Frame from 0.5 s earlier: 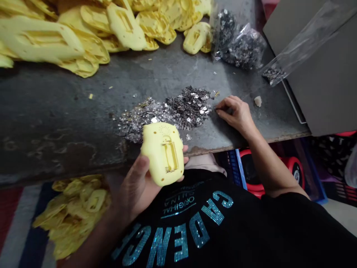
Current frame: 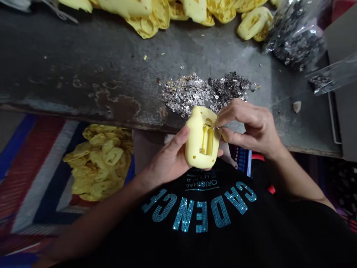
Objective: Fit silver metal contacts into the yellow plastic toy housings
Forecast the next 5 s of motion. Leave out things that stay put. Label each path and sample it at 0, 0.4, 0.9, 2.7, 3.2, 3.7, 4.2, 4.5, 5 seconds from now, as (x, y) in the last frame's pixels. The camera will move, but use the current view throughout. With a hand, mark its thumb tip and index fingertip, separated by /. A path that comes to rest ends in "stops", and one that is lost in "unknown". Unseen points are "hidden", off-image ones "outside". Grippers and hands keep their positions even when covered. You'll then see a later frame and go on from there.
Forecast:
yellow plastic toy housing with speaker holes: (126, 6) hidden hidden outside (115, 3) (72, 32) (191, 146) (196, 146) (194, 138)
small silver metal contact: (214, 127) (207, 128) (206, 126) hidden hidden hidden hidden hidden hidden
right hand: (219, 131)/(217, 132) (214, 134)/(208, 132) (215, 133)/(209, 131) (145, 20)/outside (140, 16)/(153, 21) (138, 39)/(175, 71) (248, 120)/(244, 115) (245, 110)/(242, 107) (262, 123)/(258, 124)

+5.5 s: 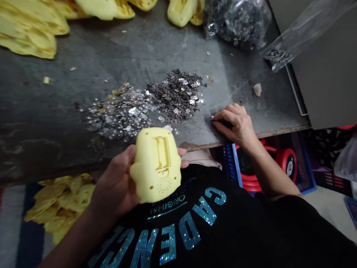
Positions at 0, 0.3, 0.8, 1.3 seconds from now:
yellow plastic toy housing with speaker holes: (156, 165) (159, 167) (146, 180) (151, 177)
small silver metal contact: (213, 118) (179, 141) (139, 150) (145, 151)
left hand: (143, 145)/(172, 140) (147, 141)/(178, 144) (131, 151)/(166, 152) (133, 149)/(173, 147)
right hand: (214, 122)/(214, 122) (188, 143)/(184, 142) (151, 156)/(146, 153) (159, 157)/(147, 157)

